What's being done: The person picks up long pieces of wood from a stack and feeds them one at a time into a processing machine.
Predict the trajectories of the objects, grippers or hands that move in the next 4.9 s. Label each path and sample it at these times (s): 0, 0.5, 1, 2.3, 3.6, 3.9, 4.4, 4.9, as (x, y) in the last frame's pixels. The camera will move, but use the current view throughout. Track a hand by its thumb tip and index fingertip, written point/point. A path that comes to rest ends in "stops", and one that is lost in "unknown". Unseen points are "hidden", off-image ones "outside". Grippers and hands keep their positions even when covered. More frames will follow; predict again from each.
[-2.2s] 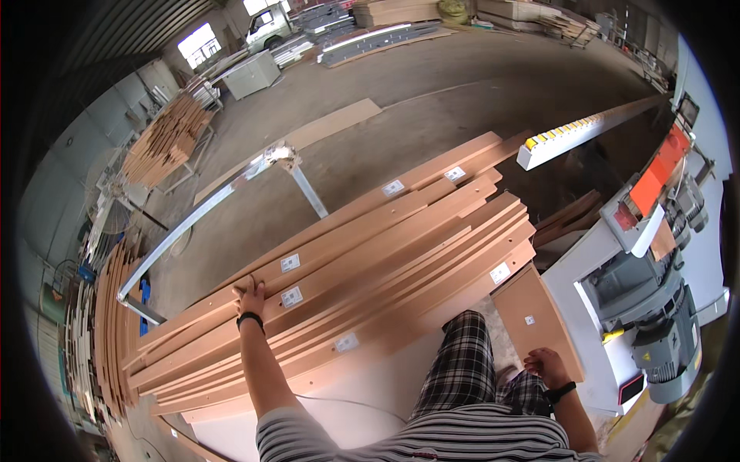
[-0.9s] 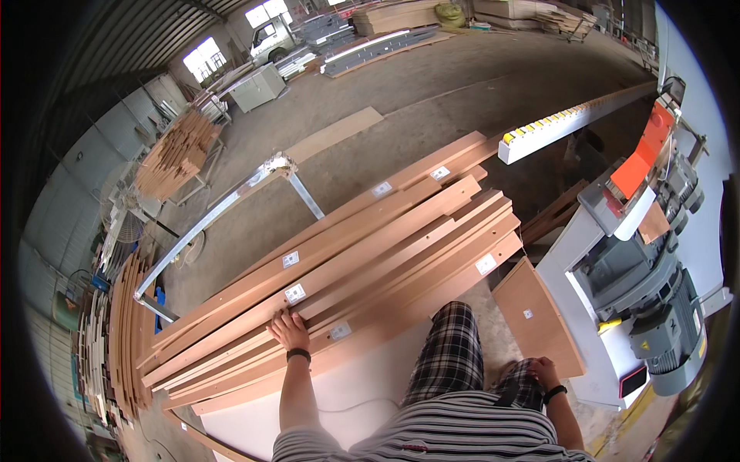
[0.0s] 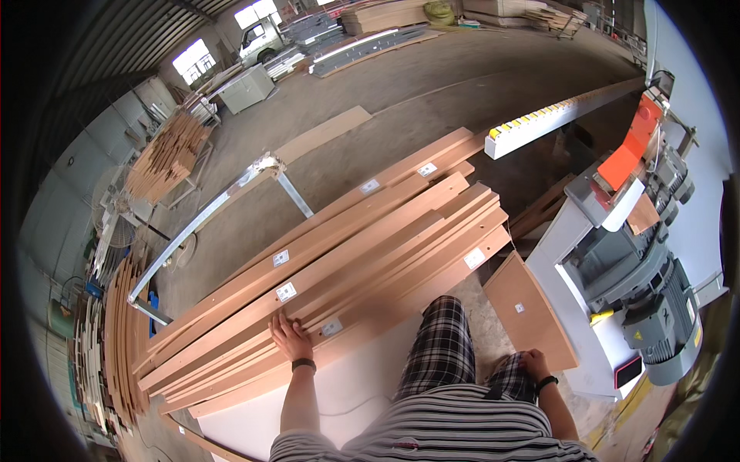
long plain wooden strip: hidden hidden (613, 189) (543, 245) (503, 276) (494, 280) (438, 290) (352, 273)
left hand: (294, 321)/(281, 311) (316, 319)/(294, 310) (312, 324)/(289, 319) (441, 342)/(446, 336) (436, 352)/(447, 338) (435, 355)/(448, 334) (341, 351)/(355, 328) (257, 331)/(267, 327)
right hand: (524, 351)/(522, 353) (527, 351)/(524, 354) (588, 258)/(576, 265) (563, 242)/(547, 263) (535, 272)/(519, 287) (540, 271)/(523, 287) (539, 254)/(526, 249) (429, 253)/(416, 252)

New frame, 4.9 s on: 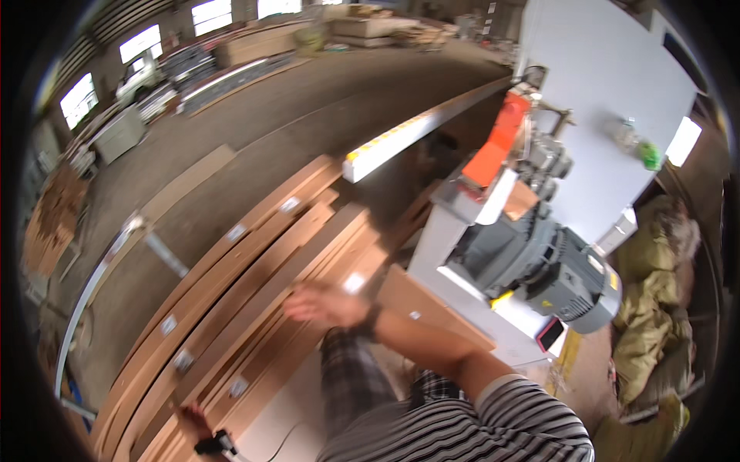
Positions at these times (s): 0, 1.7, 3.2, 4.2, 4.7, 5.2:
long plain wooden strip: (249, 318) (294, 306) stops
left hand: (178, 396)/(186, 389) (191, 358)/(182, 354) (218, 331)/(202, 323) unknown
right hand: (317, 286)/(305, 287) (443, 370)/(441, 366) (432, 370)/(435, 364) (440, 370)/(450, 365) (439, 375)/(453, 363) (422, 375)/(425, 356)

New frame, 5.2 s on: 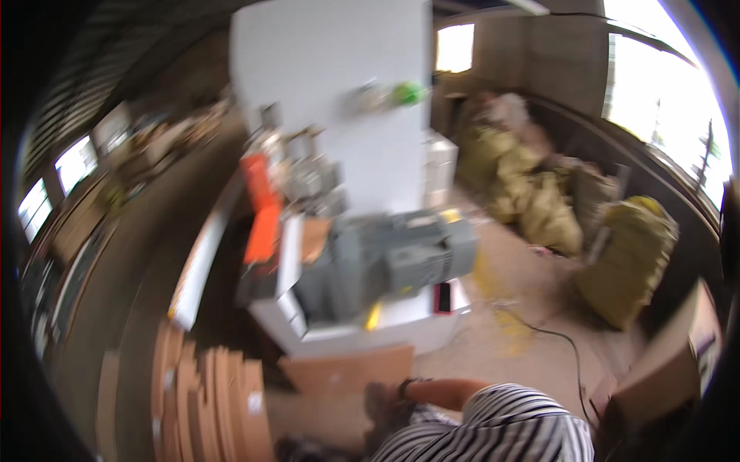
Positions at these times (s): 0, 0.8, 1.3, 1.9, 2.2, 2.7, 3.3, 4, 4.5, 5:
right hand: (381, 414)/(371, 397) (382, 399)/(376, 378) stops

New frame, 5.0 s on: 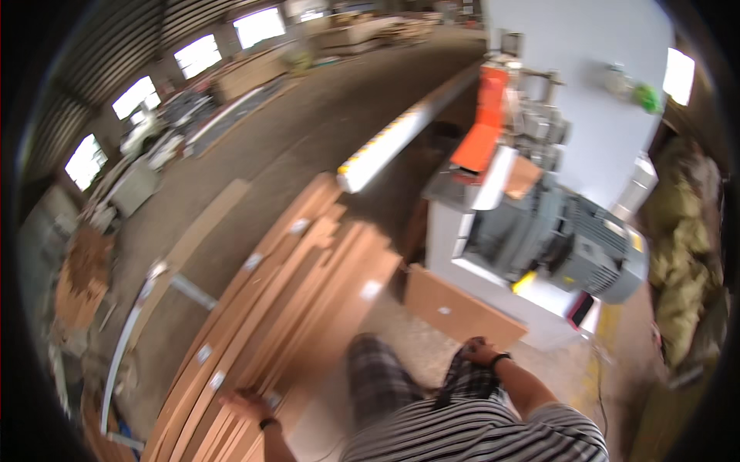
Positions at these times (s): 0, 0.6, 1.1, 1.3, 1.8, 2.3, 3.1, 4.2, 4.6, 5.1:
long plain wooden strip: hidden hidden (495, 169) (495, 169) (465, 194) (453, 222) (421, 276) (409, 286) (399, 299) (393, 306)
left hand: (236, 396)/(220, 396) (244, 390)/(225, 385) (242, 388)/(224, 384) (245, 388)/(225, 384) (354, 379)/(347, 366) (370, 380)/(366, 366) (383, 374)/(387, 360) (353, 384)/(369, 365) (352, 387)/(367, 368) (363, 391)/(358, 367)
right hand: (456, 357)/(461, 342) (463, 354)/(467, 338) (461, 320)/(465, 320) (471, 248)/(466, 261) (460, 209)/(462, 228) (449, 227)/(444, 247) (426, 266)/(422, 288) (424, 270)/(414, 280) stops

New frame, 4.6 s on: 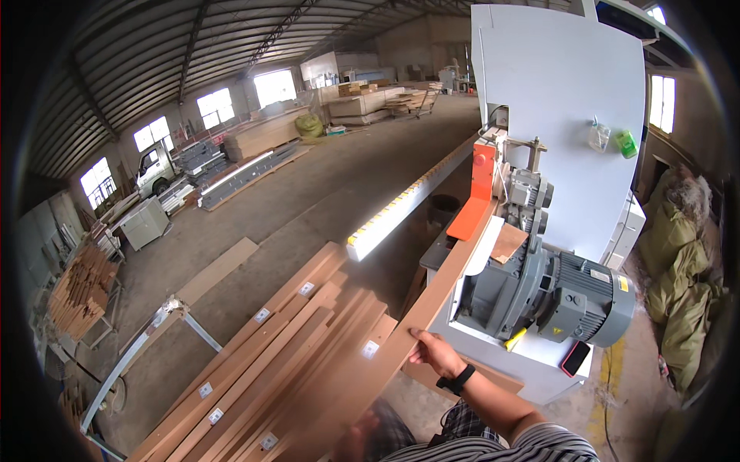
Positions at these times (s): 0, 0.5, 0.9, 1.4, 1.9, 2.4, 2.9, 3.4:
long plain wooden strip: (395, 349) (394, 351) (387, 360) (380, 371) (279, 407) (190, 405) (214, 386) (296, 364)
left hand: (350, 426)/(365, 412) (360, 430)/(356, 410) (344, 433)/(344, 411) (331, 441)/(344, 420) outside/(206, 458) (200, 447)/(211, 450) (215, 427)/(203, 427) (221, 428)/(205, 426)
right hand: (416, 328)/(409, 339) (415, 325)/(407, 338) (415, 324)/(406, 335) (416, 325)/(406, 333) (406, 301)/(397, 303) (364, 358)/(360, 366) (433, 363)/(430, 367) (475, 389)/(480, 386)

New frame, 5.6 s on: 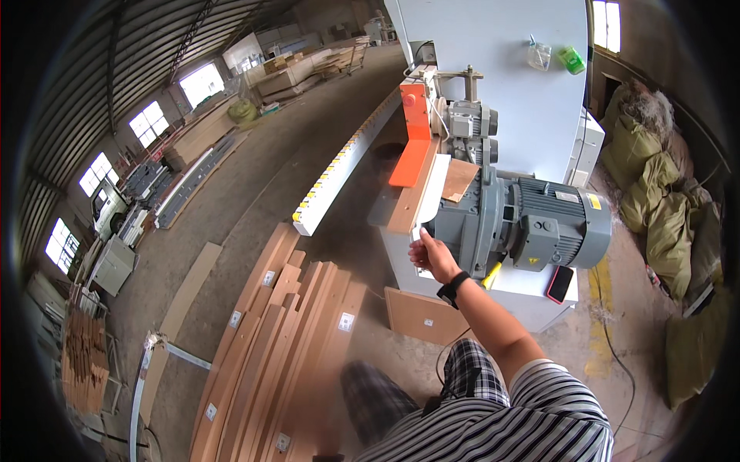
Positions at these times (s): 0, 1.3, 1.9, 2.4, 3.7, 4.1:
long wooden strip with white label and holes: (412, 199) (364, 281) (349, 319) (336, 361) (292, 404) (250, 431)
left hand: (338, 417)/(319, 404) (366, 409)/(366, 397) (334, 422)/(358, 406) (317, 428)/(348, 410) outside outside
right hand: (423, 229)/(415, 246) (359, 325)/(359, 354) (359, 320)/(361, 344) (362, 313)/(360, 334) (354, 271)/(347, 276) (299, 356)/(293, 361)

